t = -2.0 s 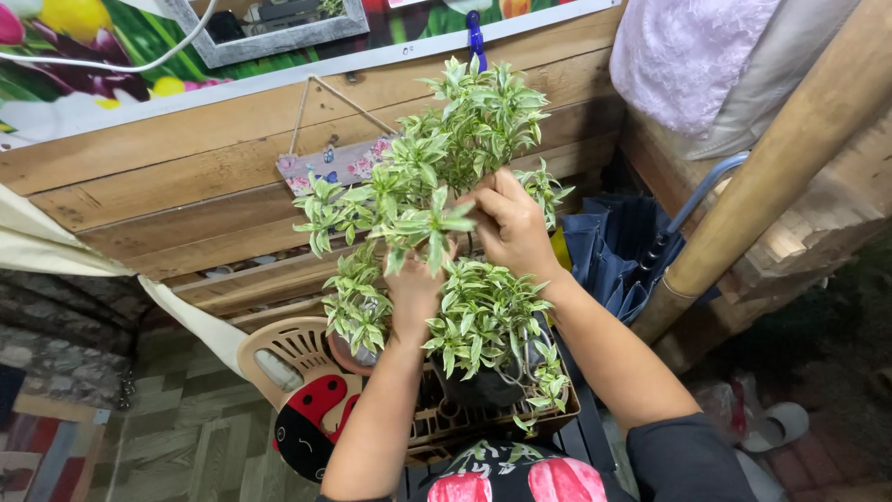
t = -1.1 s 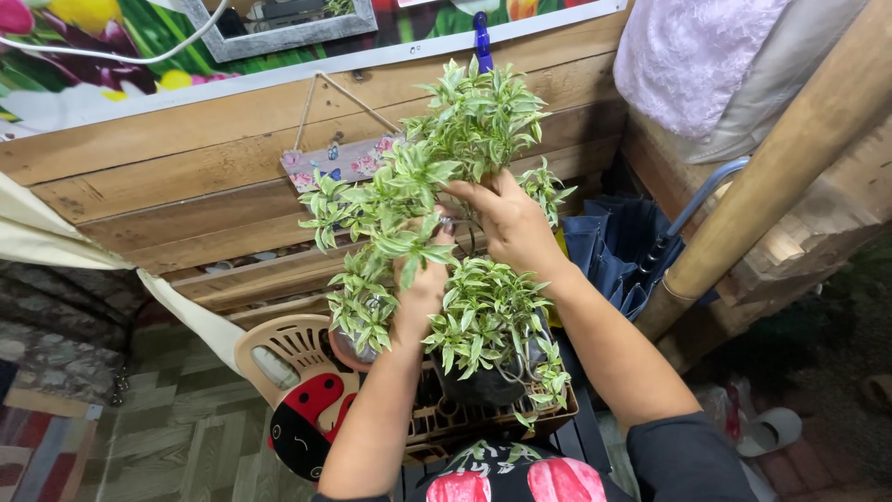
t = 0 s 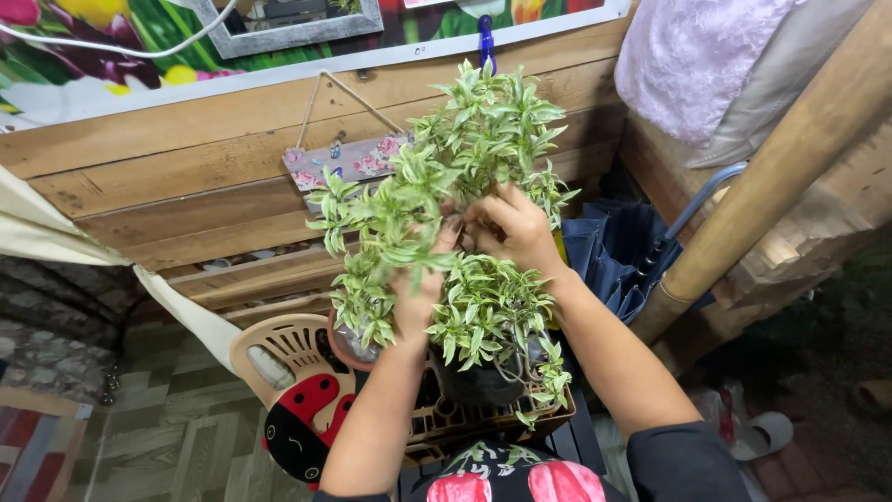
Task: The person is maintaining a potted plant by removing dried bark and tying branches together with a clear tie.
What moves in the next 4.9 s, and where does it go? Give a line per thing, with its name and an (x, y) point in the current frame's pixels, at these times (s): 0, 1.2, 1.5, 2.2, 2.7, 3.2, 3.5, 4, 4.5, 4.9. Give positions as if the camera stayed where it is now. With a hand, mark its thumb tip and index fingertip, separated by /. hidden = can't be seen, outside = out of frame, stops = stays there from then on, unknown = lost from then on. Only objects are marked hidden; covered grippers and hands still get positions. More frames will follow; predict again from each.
clear plastic tie: (453, 223) hidden hidden (470, 231) (472, 234) hidden hidden hidden hidden (461, 215)
left hand: (452, 233)/(453, 226) (442, 231)/(437, 224) (434, 238)/(429, 238) (454, 227)/(456, 215) (460, 227)/(462, 221) (452, 229)/(441, 225) (468, 239)/(460, 223) (458, 228)/(457, 216) (464, 233)/(457, 216) (455, 225)/(458, 220)
right hand: (478, 227)/(472, 213) (489, 227)/(495, 214) (484, 231)/(481, 212) (484, 228)/(485, 217) (477, 236)/(491, 232) (474, 232)/(483, 211) (489, 215)/(487, 217) (486, 223)/(486, 216) (479, 229)/(478, 221) (475, 228)/(475, 226)

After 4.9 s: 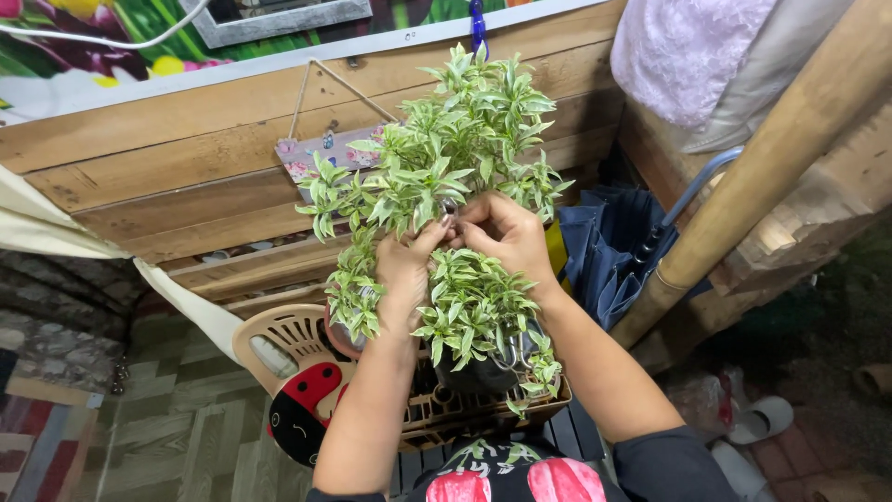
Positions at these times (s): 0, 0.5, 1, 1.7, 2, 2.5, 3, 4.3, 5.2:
left hand: (444, 224)/(447, 218) (438, 236)/(442, 229) (442, 233)/(448, 233) (450, 234)/(456, 229) (448, 235)/(459, 225) (438, 242)/(428, 244) (445, 239)/(440, 233) (441, 232)/(431, 212) (442, 233)/(434, 210)
right hand: (463, 227)/(463, 225) (467, 228)/(462, 222) (468, 228)/(464, 223) (469, 221)/(467, 216) (471, 226)/(468, 219) (464, 230)/(469, 214) (463, 227)/(467, 220) (465, 224)/(461, 213) (459, 224)/(464, 202)

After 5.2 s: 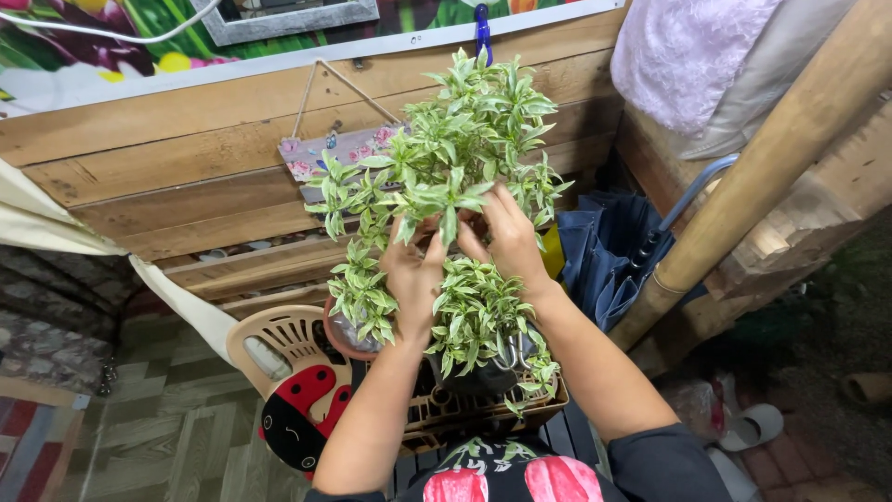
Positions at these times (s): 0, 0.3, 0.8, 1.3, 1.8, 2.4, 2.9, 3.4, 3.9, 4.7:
left hand: (444, 231)/(436, 208) (446, 224)/(435, 209) (441, 228)/(431, 215) (443, 232)/(438, 216) (454, 235)/(448, 217) (465, 234)/(449, 219) (465, 230)/(452, 215) (465, 230)/(450, 211) (463, 235)/(459, 217) (458, 240)/(450, 218)
right hand: (461, 222)/(466, 201) (464, 222)/(471, 207) (466, 220)/(472, 207) (472, 227)/(470, 223) (480, 221)/(474, 210) (479, 234)/(486, 210) (490, 226)/(489, 219) (495, 224)/(492, 212) (497, 221)/(496, 205) (492, 205)/(491, 190)

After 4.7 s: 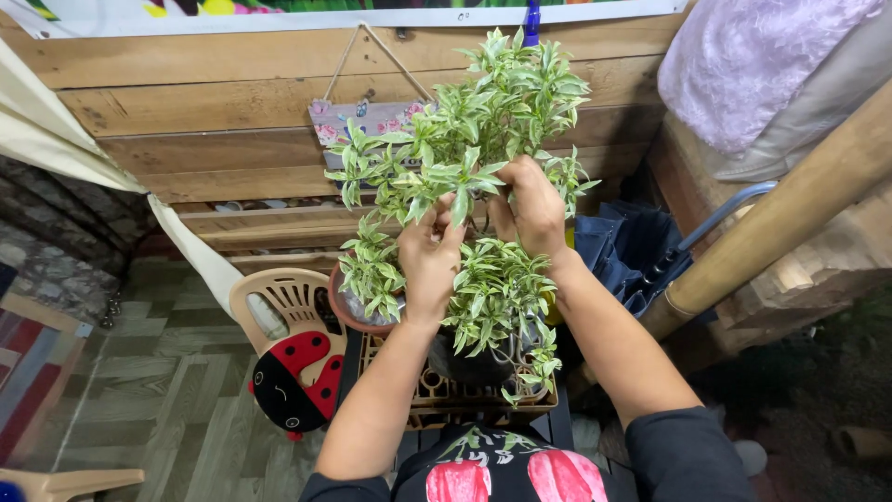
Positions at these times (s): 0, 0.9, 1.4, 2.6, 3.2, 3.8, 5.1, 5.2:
left hand: (459, 218)/(454, 195) (462, 210)/(461, 202) (464, 193)/(468, 179) (469, 223)/(472, 213) (468, 219)/(472, 225) (463, 221)/(464, 208) (388, 279)/(390, 267) (393, 272)/(390, 256)
right hand: (496, 186)/(496, 170) (486, 204)/(475, 177) (483, 209)/(480, 193) (514, 194)/(501, 178) (514, 187)/(504, 176) (503, 199)/(498, 174) (403, 340)/(383, 325) (382, 355)/(367, 335)

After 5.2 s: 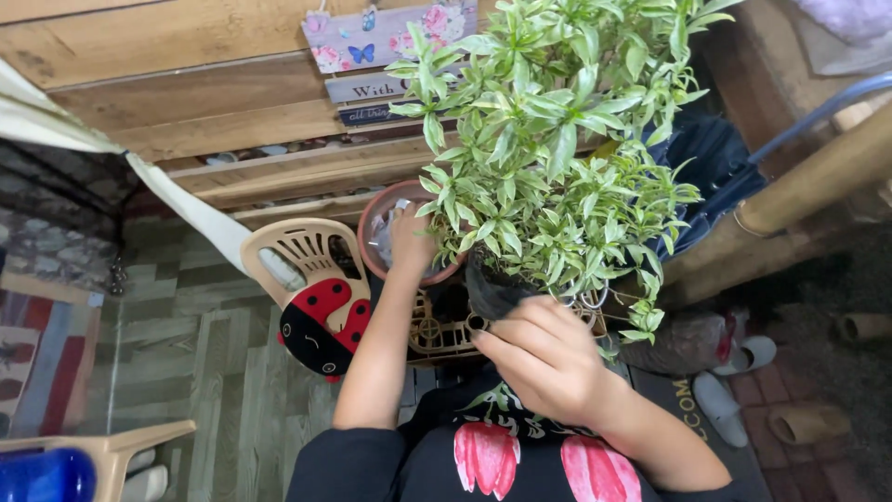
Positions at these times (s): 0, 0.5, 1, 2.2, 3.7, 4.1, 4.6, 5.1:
orange-brown bark chunk: hidden (434, 241) (441, 233) (838, 86) (768, 81) (737, 94) (459, 139) (465, 217)
thin orange-brown bark strip: hidden hidden hidden hidden hidden (724, 85) (821, 91) (743, 152)
left hand: (436, 229)/(431, 211) (438, 259)/(434, 219) (454, 257)/(421, 188) (709, 120)/(731, 11) (692, 121)/(708, 8) (679, 121)/(702, 17) (440, 151)/(420, 82) (466, 253)/(461, 228)
right hand: (494, 347)/(483, 331) (469, 255)/(467, 243) (481, 260)/(478, 233) (752, 140)/(782, 109) (758, 96)/(751, 86) (764, 69)/(759, 69) (881, 82)/(864, 100) (786, 155)/(789, 156)

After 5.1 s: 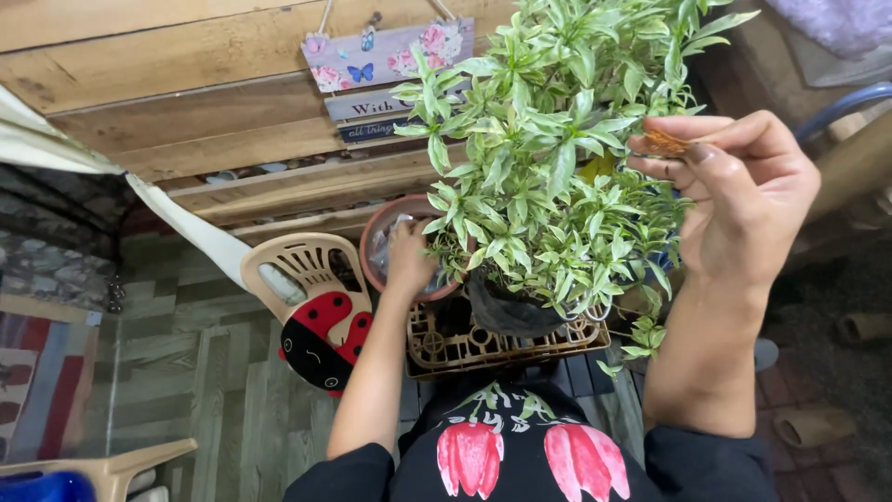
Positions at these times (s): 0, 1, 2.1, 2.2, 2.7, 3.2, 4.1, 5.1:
orange-brown bark chunk: (397, 214) (433, 267) hidden hidden hidden hidden hidden hidden
thin orange-brown bark strip: (665, 141) (700, 156) (611, 116) (621, 116) (630, 103) (630, 100) (603, 115) (595, 112)
clear plastic tie: hidden hidden hidden (603, 97) (571, 102) (545, 106) (568, 108) (560, 127)
left hand: (437, 255)/(432, 229) (417, 198)/(423, 196) (649, 101)/(643, 88) (587, 97)/(586, 84) (531, 136)/(552, 79) (541, 105)/(529, 107) (570, 93)/(558, 91) (587, 124)/(582, 101)
right hand: (704, 142)/(708, 143) (732, 165)/(736, 167) (638, 119)/(642, 111) (653, 118)/(652, 112) (662, 99)/(659, 93) (661, 102)/(664, 98) (623, 129)/(623, 110) (610, 117)/(620, 98)

